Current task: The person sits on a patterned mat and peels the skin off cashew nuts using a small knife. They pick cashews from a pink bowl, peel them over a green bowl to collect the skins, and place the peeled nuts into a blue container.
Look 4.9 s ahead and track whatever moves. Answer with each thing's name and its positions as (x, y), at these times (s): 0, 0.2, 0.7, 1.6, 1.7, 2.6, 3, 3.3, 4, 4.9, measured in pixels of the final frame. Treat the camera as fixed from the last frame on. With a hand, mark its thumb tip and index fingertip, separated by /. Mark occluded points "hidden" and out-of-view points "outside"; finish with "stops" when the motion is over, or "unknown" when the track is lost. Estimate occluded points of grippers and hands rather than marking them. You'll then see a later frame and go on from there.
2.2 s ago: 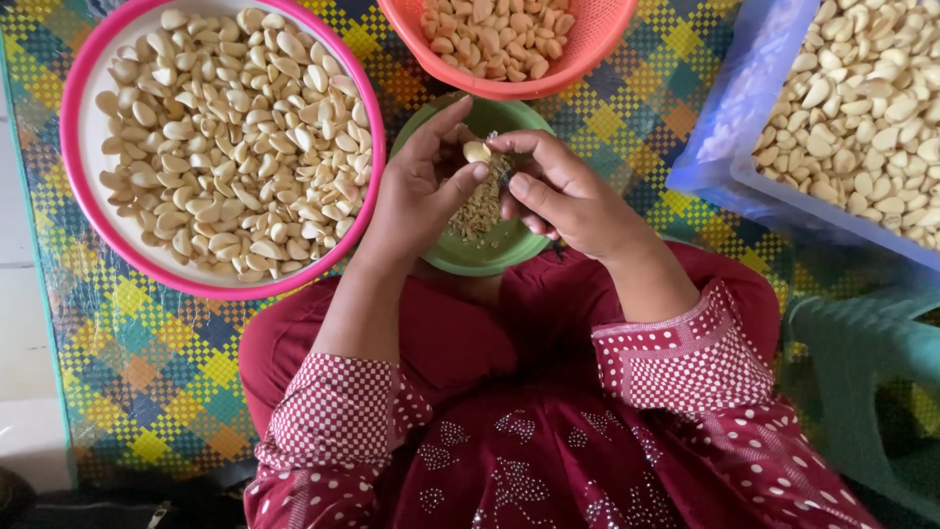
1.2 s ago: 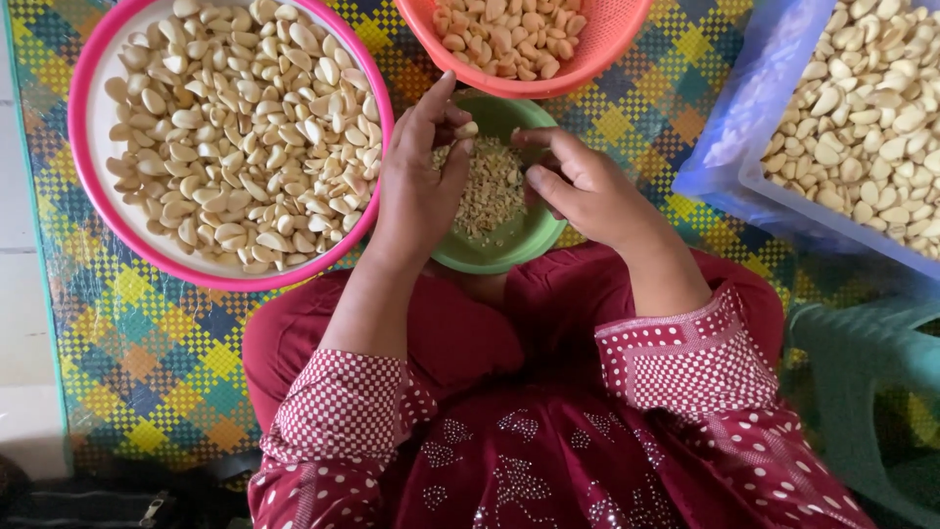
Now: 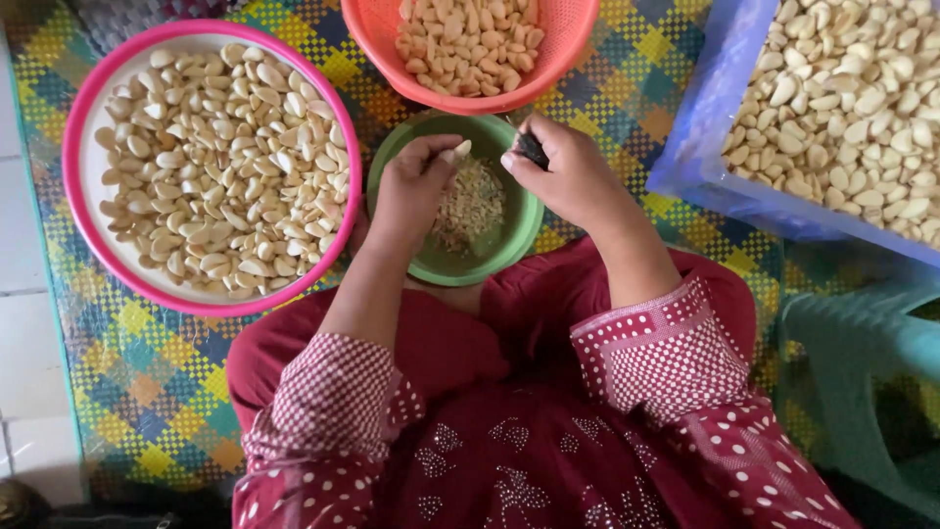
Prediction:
small black-handled knife: (529, 147) (518, 158) (494, 184) (462, 179) (462, 179) (467, 187) (453, 207) (467, 211) (531, 254) (528, 215)
pale cashew nut: (463, 148) (453, 178) (448, 164) (443, 162) (442, 162) hidden hidden hidden hidden hidden
left hand: (448, 157)/(457, 142) (437, 186)/(449, 167) (446, 176)/(447, 148) (438, 174)/(437, 154) (437, 174)/(436, 155) (389, 59)/(382, 20) (273, 171)/(273, 154) (257, 190)/(249, 138) (427, 225)/(425, 188) (283, 132)/(292, 89)
right hand: (517, 156)/(519, 151) (488, 166)/(481, 146) (463, 185)/(461, 171) (469, 188)/(446, 152) (468, 187)/(449, 154) (466, 195)/(464, 180) (452, 218)/(438, 175) (463, 220)/(459, 187) (526, 238)/(508, 216) (517, 210)/(503, 188)

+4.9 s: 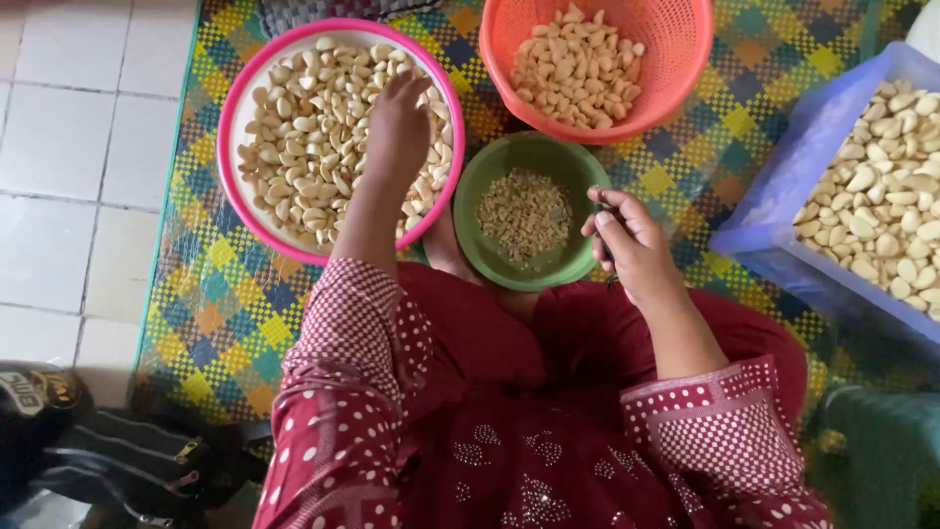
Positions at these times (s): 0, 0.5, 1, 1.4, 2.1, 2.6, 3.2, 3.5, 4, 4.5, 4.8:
small black-handled knife: (608, 225) (585, 222) (577, 211) (579, 218) (587, 209) (585, 212) (586, 216) (583, 224) (582, 222) (580, 210) (565, 212)
pale cashew nut: hidden (405, 99) (482, 119) (559, 189) (548, 188) (559, 197) (561, 200) (563, 205) (565, 208) (561, 182) (581, 51)
left hand: (413, 112)/(430, 80) (398, 106)/(400, 97) (470, 125)/(483, 116) (555, 196)/(559, 169) (545, 192)/(555, 170) (556, 200)/(566, 181) (545, 195)/(562, 184) (549, 196)/(564, 187) (552, 196)/(565, 189) (556, 185)/(561, 164) (587, 56)/(580, 2)
right hand: (600, 217)/(590, 197) (580, 218)/(570, 201) (577, 218)/(569, 197) (580, 225)/(580, 185) (591, 214)/(580, 191) (591, 217)/(585, 187) (593, 224)/(583, 194) (590, 230)/(579, 198) (588, 226)/(581, 194) (577, 218)/(569, 202) (568, 223)/(561, 203)

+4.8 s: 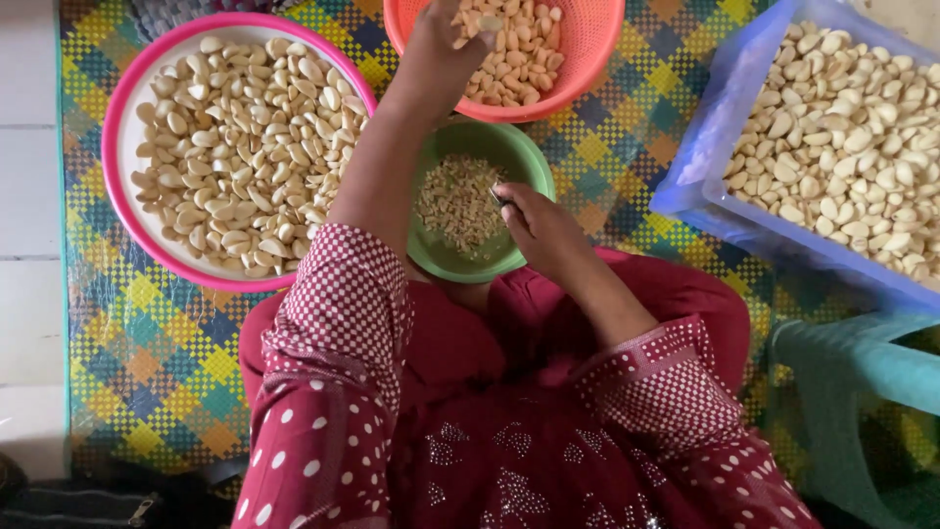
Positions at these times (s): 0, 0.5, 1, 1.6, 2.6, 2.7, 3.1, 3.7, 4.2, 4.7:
small black-handled knife: (501, 198) (494, 217) (488, 217) (486, 223) (484, 222) (484, 219) (506, 207) (503, 216) (510, 218) (512, 225)
pale cashew nut: hidden hidden hidden hidden hidden hidden (435, 183) (481, 191) (481, 197) (479, 199)
left hand: (496, 30)/outside (295, 137)/(293, 108) (336, 121)/(336, 108) (345, 119)/(356, 86) (360, 202)/(345, 190) (349, 194)/(348, 182) (432, 194)/(433, 161) (482, 208)/(481, 170) stops
right hand: (505, 210)/(496, 189) (492, 225)/(494, 208) (486, 229)/(481, 201) (487, 234)/(477, 209) (481, 234)/(472, 210) (481, 234)/(474, 209) (501, 210)/(488, 178) (509, 227)/(491, 189) (513, 227)/(495, 190) (514, 233)/(497, 198)

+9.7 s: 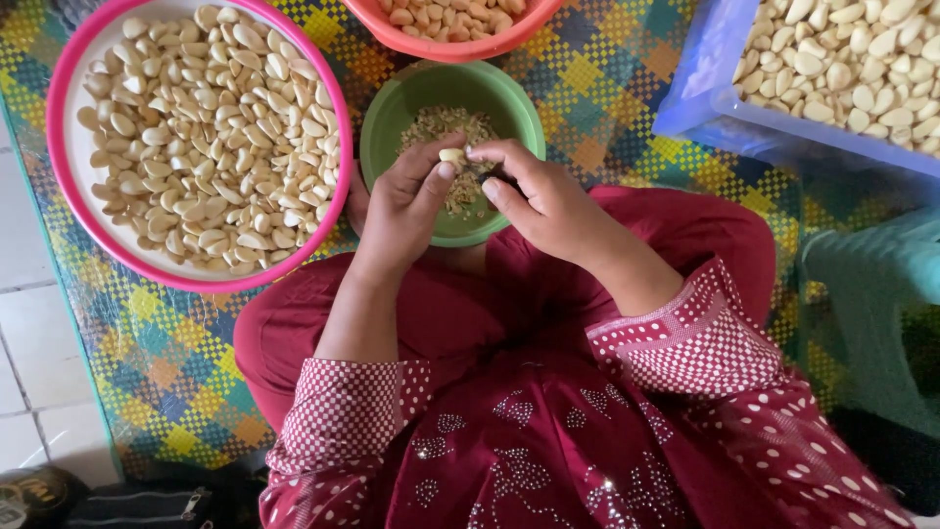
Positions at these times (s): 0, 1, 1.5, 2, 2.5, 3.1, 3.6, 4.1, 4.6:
pale cashew nut: (452, 157) (436, 151) (453, 154) (453, 161) (453, 167) (450, 171) (451, 177) (460, 163) (458, 165)
left hand: (450, 166)/(463, 139) (416, 148)/(429, 123) (450, 165)/(453, 123) (451, 173)/(456, 131) (444, 172)/(465, 142) (441, 172)/(466, 146) (440, 167)/(468, 161) (474, 187)/(437, 117) (464, 180)/(464, 135)

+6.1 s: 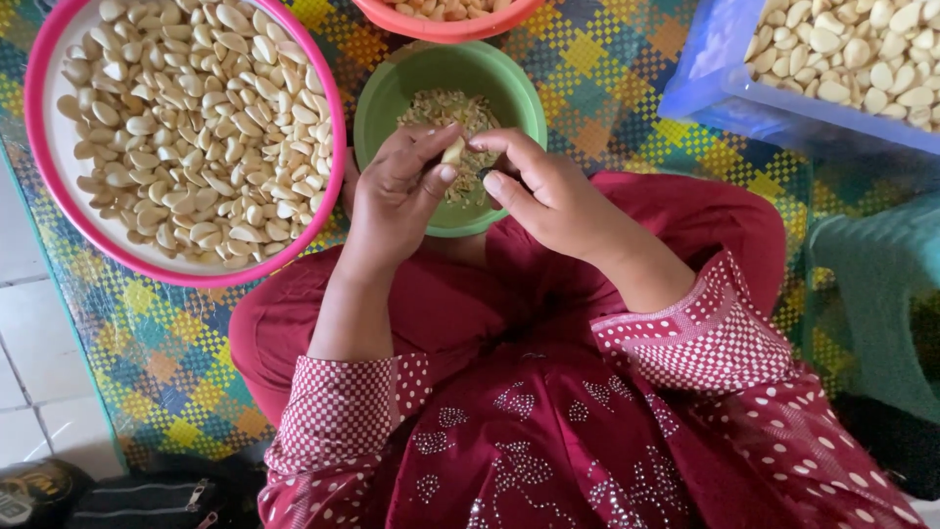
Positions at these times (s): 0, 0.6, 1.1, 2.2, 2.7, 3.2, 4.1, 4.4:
small black-handled knife: (488, 170) (484, 172) (474, 170) (476, 166) (501, 176) (494, 153) (467, 158) (469, 158)
pale cashew nut: (452, 151) (452, 159) (447, 155) (446, 149) (437, 142) stops
left hand: (454, 166)/(454, 127) (448, 158)/(465, 140) (432, 146)/(458, 149) (432, 141)/(456, 127) (419, 140)/(442, 116) (448, 162)/(431, 108) (436, 147)/(430, 112) (445, 150)/(440, 120)
right hand: (498, 180)/(470, 144) (486, 182)/(464, 154) (485, 179)/(462, 154) (486, 176)/(460, 144) (505, 149)/(479, 124) (496, 148)/(481, 133) (477, 167)/(452, 125) (478, 168)/(454, 130)

